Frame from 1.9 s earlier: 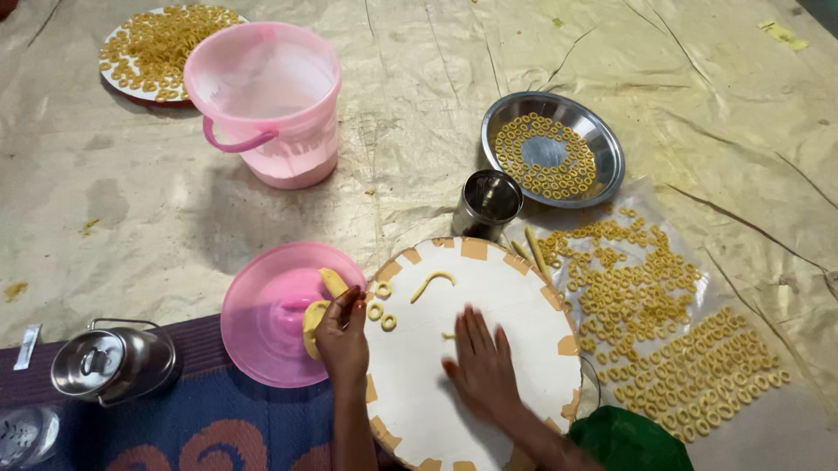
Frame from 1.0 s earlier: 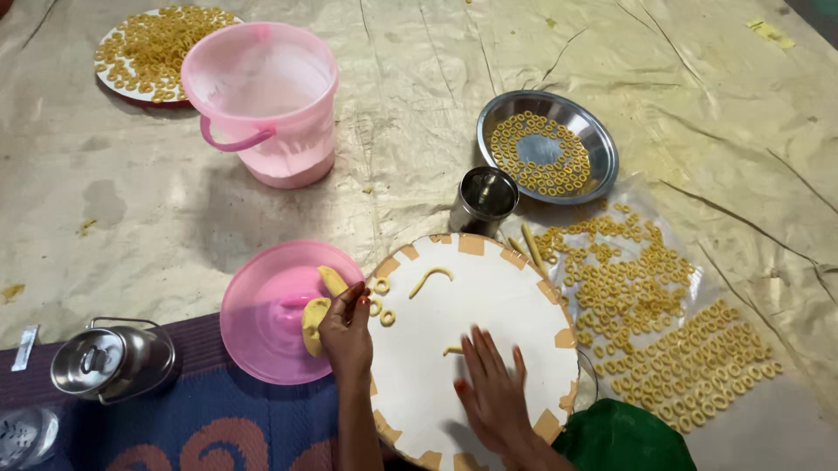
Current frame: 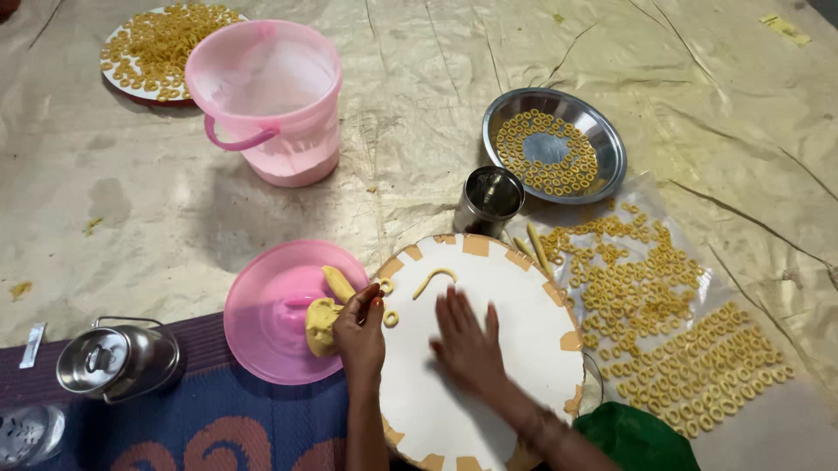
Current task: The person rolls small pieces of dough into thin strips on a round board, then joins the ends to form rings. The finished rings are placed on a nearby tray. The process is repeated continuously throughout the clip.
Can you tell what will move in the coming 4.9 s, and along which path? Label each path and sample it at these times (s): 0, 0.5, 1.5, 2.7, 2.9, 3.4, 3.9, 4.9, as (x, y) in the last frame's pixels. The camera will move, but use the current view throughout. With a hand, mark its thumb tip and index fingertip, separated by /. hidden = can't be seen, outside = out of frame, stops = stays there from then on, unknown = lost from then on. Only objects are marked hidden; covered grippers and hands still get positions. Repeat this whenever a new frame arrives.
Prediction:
steel tumbler: (490, 201) (490, 201) (492, 200) (274, 217) (198, 257) (173, 289) stops
left hand: (378, 299)/(376, 285) (376, 298)/(373, 285) (377, 300)/(374, 287) (313, 321)/(281, 307) (283, 333)/(242, 334) (264, 351)/(233, 359) (295, 336)/(268, 330) (388, 298)/(386, 286)
right hand: (432, 339)/(443, 296) (445, 334)/(456, 293) (503, 244)/(500, 215) (292, 252)/(295, 252) (220, 286)/(227, 289) (219, 314)/(182, 297) (390, 283)/(387, 259) (511, 310)/(510, 294)

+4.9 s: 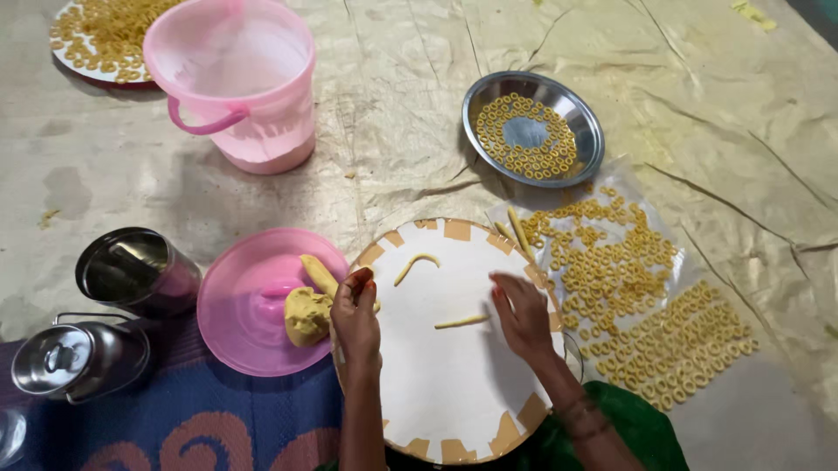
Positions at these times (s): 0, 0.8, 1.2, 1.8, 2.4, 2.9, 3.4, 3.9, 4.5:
small yellow dough piece: (462, 322) (454, 338) (462, 314) (460, 312) (454, 311) (466, 319) (461, 318) (455, 302) (447, 306)
left hand: (370, 284)/(367, 272) (378, 287)/(373, 273) (376, 288)/(375, 275) (374, 288)/(371, 276) (377, 288)/(375, 277) (386, 287)/(386, 278) (442, 303)/(446, 302) (443, 305)/(452, 300) (439, 307)/(444, 297)
right hand: (494, 292)/(493, 278) (455, 311)/(463, 274) (457, 259)/(466, 226) (452, 251)/(463, 218) (446, 260)/(453, 225) (487, 304)/(486, 285) (474, 319)/(469, 309) (469, 303)/(459, 299) (451, 319)/(448, 322)

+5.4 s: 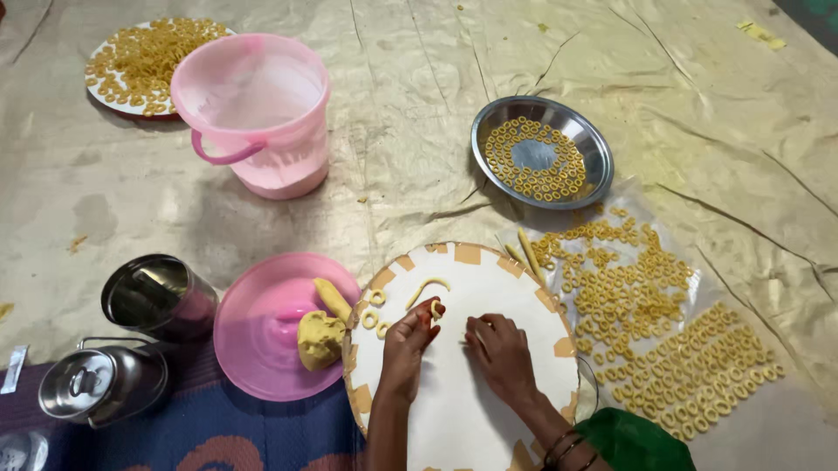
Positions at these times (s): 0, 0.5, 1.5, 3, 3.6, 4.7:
small yellow dough piece: (437, 309) (428, 302) (425, 311) (447, 314) hidden (411, 262)
left hand: (426, 315)/(436, 306) (423, 316)/(428, 302) (437, 325)/(433, 304) (438, 316)/(452, 311) (449, 321)/(456, 316) (383, 305)/(383, 297)
right hand: (471, 336)/(472, 320) (478, 334)/(479, 320) (478, 336)/(478, 324) (487, 324)/(489, 307) (467, 337)/(460, 317) (421, 266)/(414, 256)

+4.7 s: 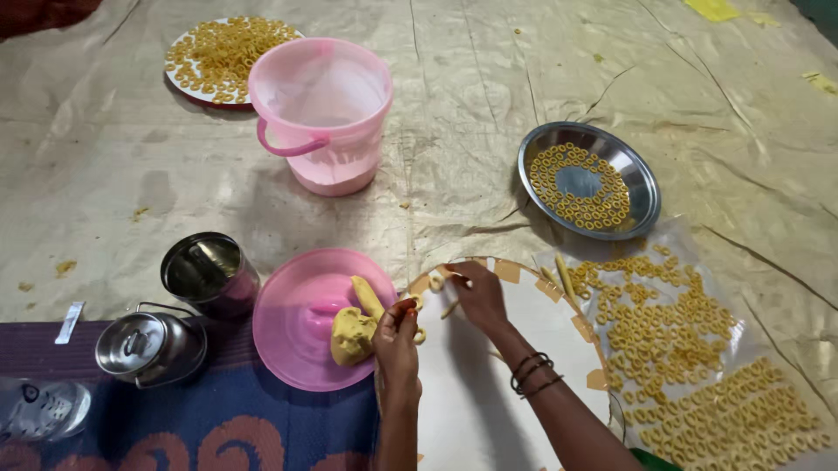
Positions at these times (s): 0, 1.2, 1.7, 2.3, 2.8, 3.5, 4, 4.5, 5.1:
yellow dough strip: (452, 307) (483, 342) (476, 324) (482, 363) (486, 293) (504, 342) (501, 353) (499, 365) (490, 359)
right hand: (452, 278)/(447, 267) (518, 358)/(519, 351) (474, 330)/(488, 294) (475, 398)/(501, 355) (492, 277)/(509, 249) (464, 324)/(477, 288) (467, 358)/(475, 316) (527, 364)/(529, 357) (513, 364)/(509, 350)

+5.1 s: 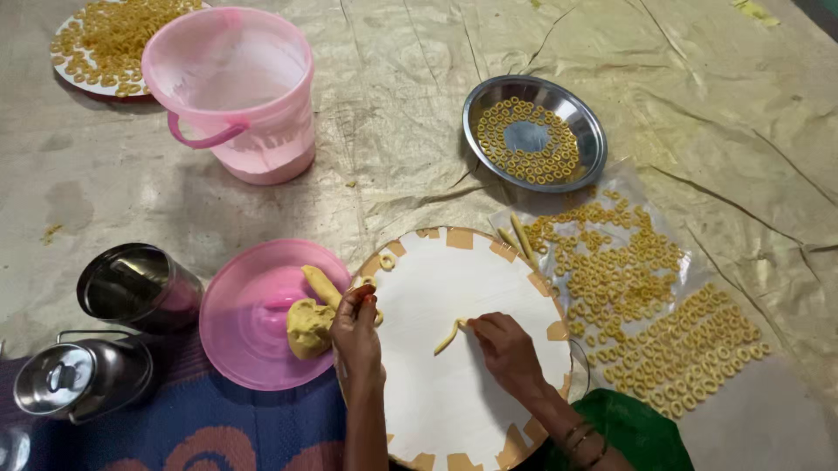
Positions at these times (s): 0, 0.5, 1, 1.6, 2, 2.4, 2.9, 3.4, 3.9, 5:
yellow dough strip: (453, 334) (460, 320) hidden hidden hidden (429, 334) (428, 328) hidden hidden (442, 318)
left hand: (371, 299)/(369, 288) (371, 300)/(370, 288) (369, 299)/(369, 289) (367, 301)/(366, 292) (364, 302)/(363, 292) (361, 302)/(361, 292) (359, 301)/(358, 291) stops
right hand: (477, 335)/(472, 322) (462, 323)/(464, 312) (441, 300)/(448, 262) (419, 353)/(431, 310) (429, 277)/(442, 238) (446, 351)/(432, 335) (431, 372)/(432, 333) (418, 280)/(425, 242) (423, 239)/(437, 206) (446, 311)/(443, 279)

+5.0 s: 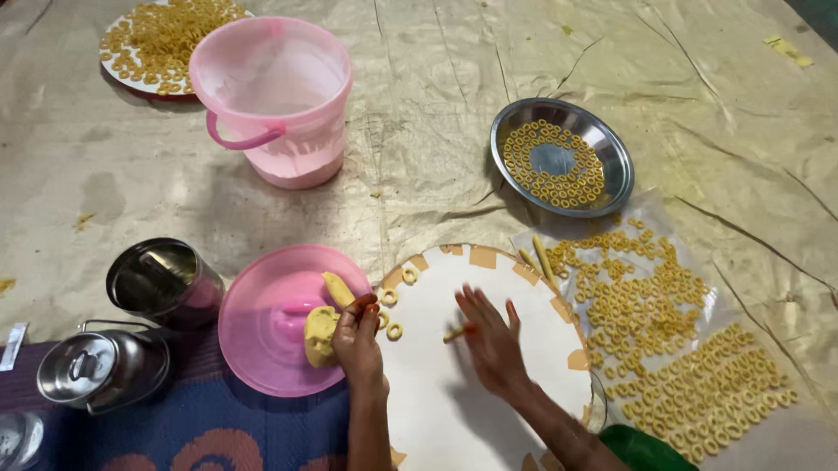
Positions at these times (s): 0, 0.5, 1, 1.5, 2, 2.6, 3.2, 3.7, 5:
yellow dough strip: (458, 334) hidden hidden hidden hidden (485, 334) (489, 358) (472, 306) (474, 365)
right hand: (464, 328)/(461, 294) (463, 367)/(466, 324) (439, 267)/(453, 231) (469, 413)/(477, 360) (430, 281)/(436, 246) (435, 330)/(438, 291) (441, 391)/(446, 340) (415, 267)/(428, 231) (471, 354)/(474, 311)

